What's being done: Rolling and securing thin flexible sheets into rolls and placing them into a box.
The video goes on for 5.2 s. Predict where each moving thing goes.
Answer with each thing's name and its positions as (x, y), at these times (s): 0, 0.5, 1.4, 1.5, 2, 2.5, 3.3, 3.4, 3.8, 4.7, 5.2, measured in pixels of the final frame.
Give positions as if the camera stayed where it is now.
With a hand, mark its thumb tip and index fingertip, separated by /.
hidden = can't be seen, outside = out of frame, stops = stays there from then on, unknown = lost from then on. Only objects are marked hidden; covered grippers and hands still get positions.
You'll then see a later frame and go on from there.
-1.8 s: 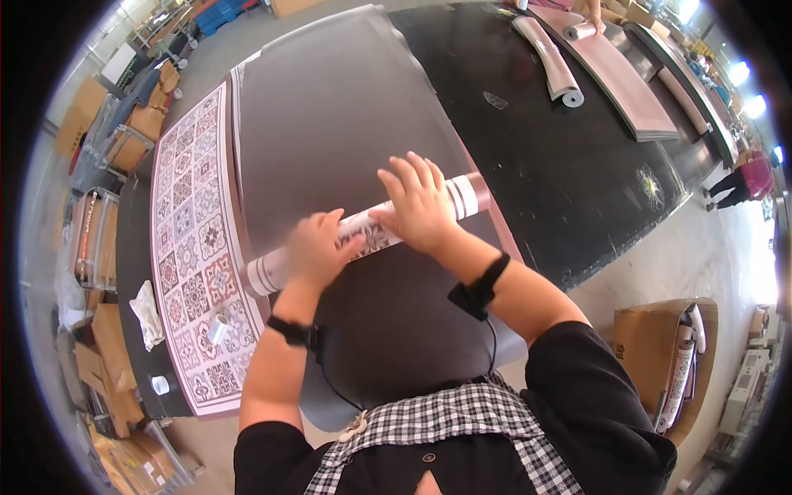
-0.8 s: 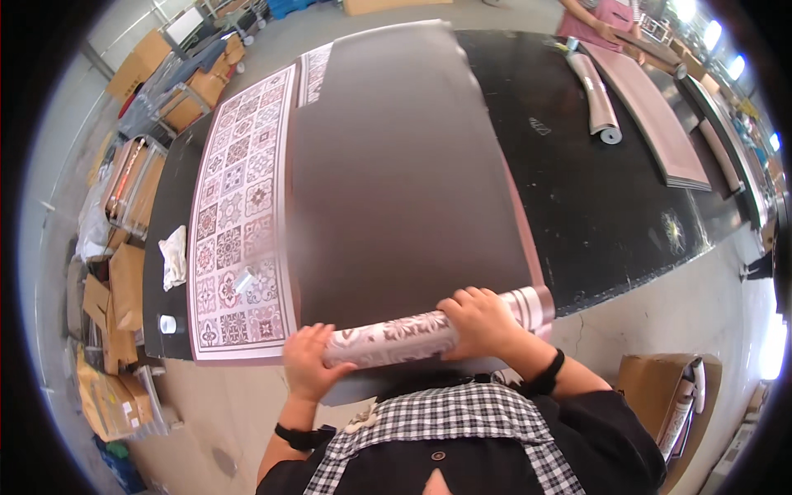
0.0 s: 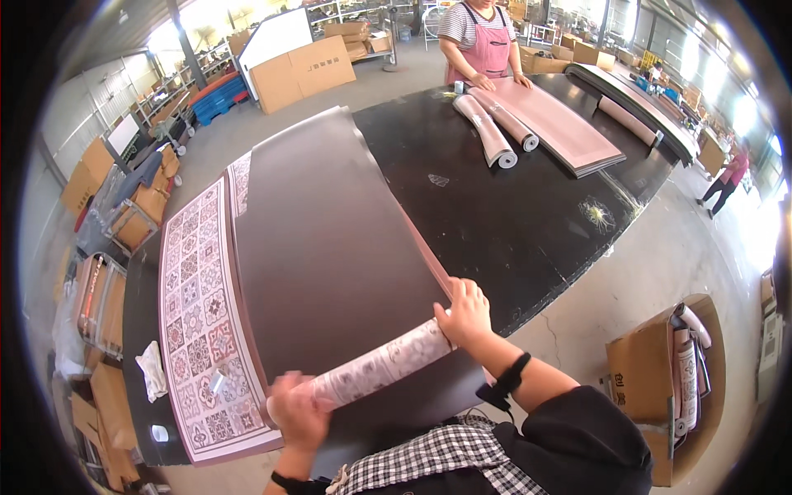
tile-patterned mat with dark backing: (377, 368) (332, 295) (383, 385) (372, 385) (354, 360) (355, 360) (346, 335) (343, 332) (345, 376) (349, 370) (347, 365)
small roll of clear film: (220, 381) (220, 381) (220, 381) (220, 381) (220, 381) (220, 381) (220, 381) (220, 381) (220, 381) (322, 338) (322, 336)
left hand: (332, 403)/(308, 382) (335, 337)/(308, 300) (325, 407)/(326, 382) (321, 409)/(317, 382) (247, 398)/(250, 378) (257, 394)/(253, 377) (324, 367)/(302, 317) (329, 364)/(312, 317) (266, 377)/(248, 360) (342, 351)/(337, 339) (352, 348)/(341, 339)
right hand: (435, 305)/(451, 284) (334, 292)/(339, 258) (384, 403)/(371, 370) (384, 401)/(372, 366) (437, 297)/(425, 283) (445, 291)/(429, 285) (372, 351)/(353, 316) (378, 335)/(350, 300) (402, 369)/(372, 338) (376, 382)/(356, 329) (353, 339)/(336, 323)

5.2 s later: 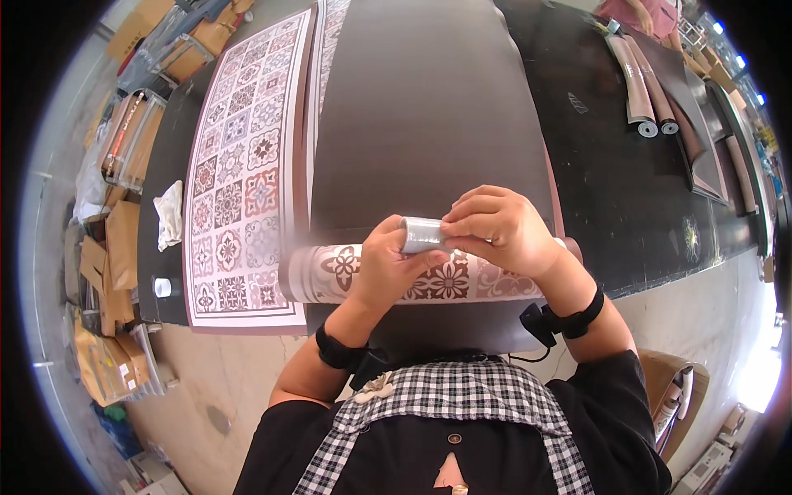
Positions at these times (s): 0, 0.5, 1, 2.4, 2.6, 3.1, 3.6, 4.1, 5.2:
tile-patterned mat with dark backing: (431, 275) (423, 289) (428, 270) (434, 240) (453, 180) (424, 275) (505, 160) (524, 124) (662, 482)
tile-patterned mat with dark backing: (427, 136) (427, 136) (427, 136) (427, 136) (427, 136) (427, 136) (427, 136) (427, 136) (435, 188)
small roll of clear film: (423, 234) (434, 277) (429, 209) (430, 286) (464, 220) (422, 326) (515, 205) (553, 201) (251, 245)
stack of dark-backed mats: (427, 167) (427, 167) (427, 167) (427, 167) (427, 167) (427, 167) (427, 167) (427, 167) (427, 190)
left hand: (447, 257)/(435, 240) (434, 299)/(449, 291) (419, 198)/(436, 214) (427, 283)/(430, 278) (465, 219)/(464, 220) (424, 332)/(426, 326) (520, 205)/(517, 207) (551, 213)/(558, 209) (300, 268)/(272, 252)
right hand: (455, 249)/(444, 223) (444, 226)/(448, 218) (473, 308)/(468, 243) (494, 274)/(496, 216) (513, 215)/(522, 150) (466, 337)/(480, 272) (523, 190)/(554, 146) (522, 155)/(559, 119) (548, 355)/(570, 327)

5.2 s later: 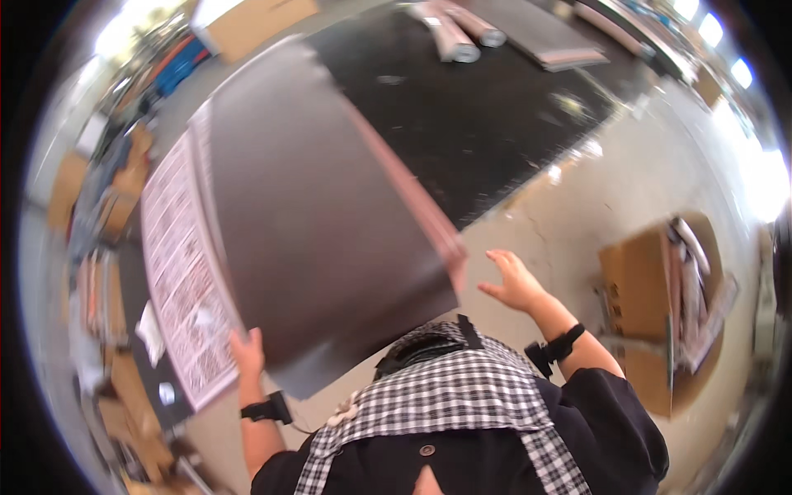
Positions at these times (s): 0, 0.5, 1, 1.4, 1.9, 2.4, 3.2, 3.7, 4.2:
tile-patterned mat with dark backing: (316, 217) (297, 216) (295, 204) (293, 204) (287, 197) (299, 182) (306, 211) (311, 225) (308, 229)
stack of dark-backed mats: (316, 223) (296, 223) (291, 208) (289, 208) (278, 200) (289, 184) (295, 218) (297, 231) (354, 277)
left hand: (254, 331)/(231, 329) (270, 356)/(256, 358) (274, 357)/(257, 349) (272, 351)/(266, 349) (293, 363)/(281, 361) (266, 291)/(257, 294) (274, 336)/(265, 337) (289, 343)/(264, 339) (321, 330)/(314, 315)
right hand: (479, 288)/(488, 254) (426, 273)/(453, 250) (407, 237)/(419, 213) (387, 208)/(415, 188) (379, 179)/(395, 158) (354, 123)/(364, 104) (416, 199)/(422, 174) (423, 227)/(430, 196) (388, 280)/(385, 267)

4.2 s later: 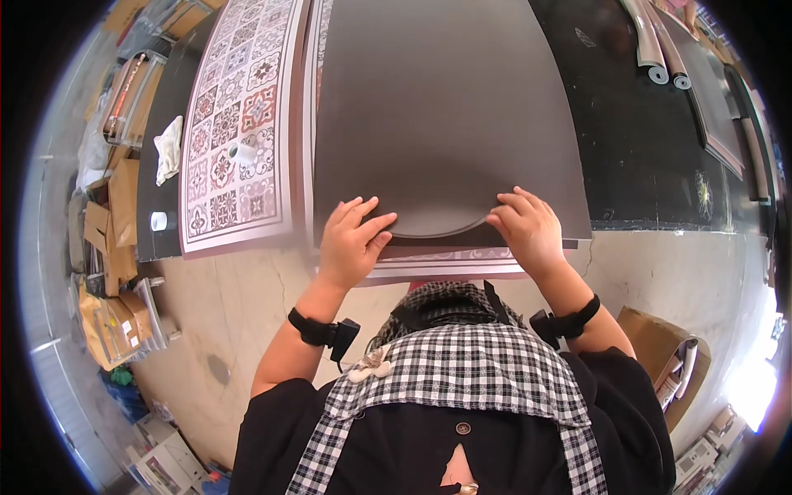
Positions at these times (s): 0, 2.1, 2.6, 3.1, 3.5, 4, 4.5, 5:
tile-patterned mat with dark backing: (443, 118) (455, 51) (453, 31) (457, 39) (457, 43) (458, 41) (455, 48) (437, 192)
left hand: (390, 233)/(390, 213) (439, 223)/(457, 176) (452, 208)/(454, 197) (469, 203)/(478, 190) (479, 210)/(489, 202) (484, 206)/(498, 202) (443, 192)/(438, 186) (379, 187)/(358, 185)
right hand: (490, 224)/(494, 209) (438, 218)/(440, 211) (485, 207)/(497, 193) (498, 199)/(513, 201) (492, 209)/(509, 211) (517, 204)/(531, 215) (488, 179)/(499, 174) (490, 177)/(508, 185)

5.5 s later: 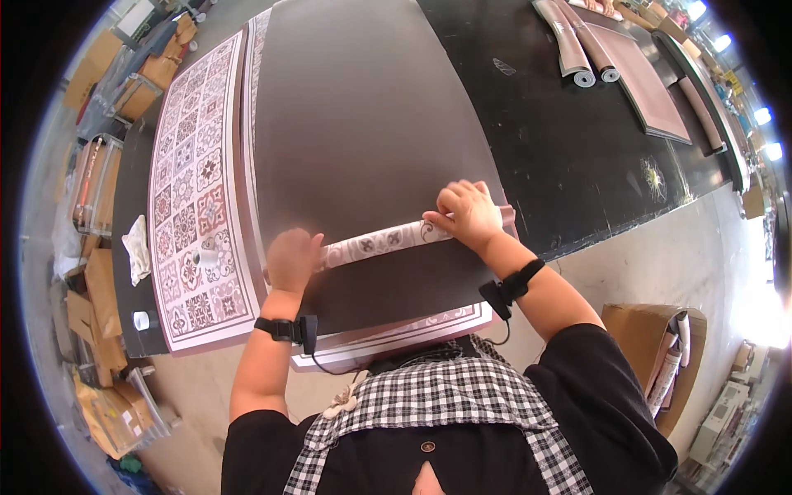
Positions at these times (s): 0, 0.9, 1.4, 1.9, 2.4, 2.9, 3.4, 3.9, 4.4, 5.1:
tile-patterned mat with dark backing: (384, 241) (369, 178) (372, 137) (361, 97) (391, 261) (377, 239) (347, 150) (347, 110) (387, 277) (390, 267)
left hand: (319, 238)/(306, 246) (312, 174)/(297, 167) (357, 139)/(337, 123) (363, 110)/(346, 91) (379, 289)/(366, 252) (361, 267)/(347, 227) (335, 154)/(317, 124) (339, 134)/(325, 99) (306, 316)/(281, 281) (275, 283)/(269, 261)
right hand: (429, 217)/(445, 211) (403, 142)/(423, 139) (391, 118)/(404, 111) (376, 87)/(392, 72) (411, 279)/(414, 242) (382, 252)/(393, 228) (351, 166)/(353, 133) (365, 126)/(354, 88) (411, 296)/(393, 252) (508, 224)/(504, 211)

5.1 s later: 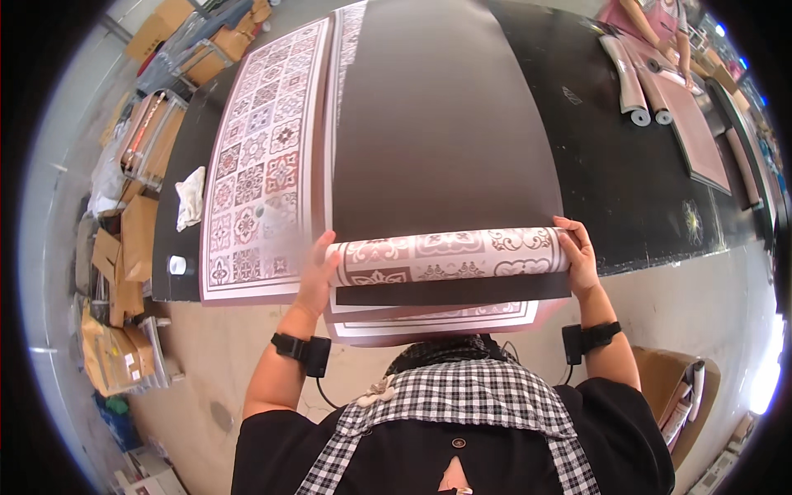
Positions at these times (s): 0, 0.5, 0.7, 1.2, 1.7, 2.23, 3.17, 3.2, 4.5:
tile-patterned mat with dark backing: (448, 256) (441, 189) (443, 150) (433, 109) (434, 250) (442, 239) (438, 179) (439, 183) (435, 231)
small roll of clear film: (270, 214) (270, 214) (270, 214) (270, 214) (270, 214) (270, 214) (270, 214) (270, 214) (439, 195)
left hand: (333, 252)/(329, 232) (413, 198)/(409, 152) (433, 183)/(424, 137) (413, 137)/(409, 94) (353, 294)/(339, 239) (302, 213)/(327, 205) (419, 212)/(418, 154) (417, 215)/(416, 155) (447, 218)/(448, 202)
right hand: (560, 236)/(557, 224) (485, 191)/(493, 166) (469, 143)/(479, 123) (456, 127)/(450, 87) (510, 255)/(514, 215) (562, 211)/(554, 197) (473, 204)/(457, 153) (476, 204)/(458, 154) (463, 191)/(447, 164)

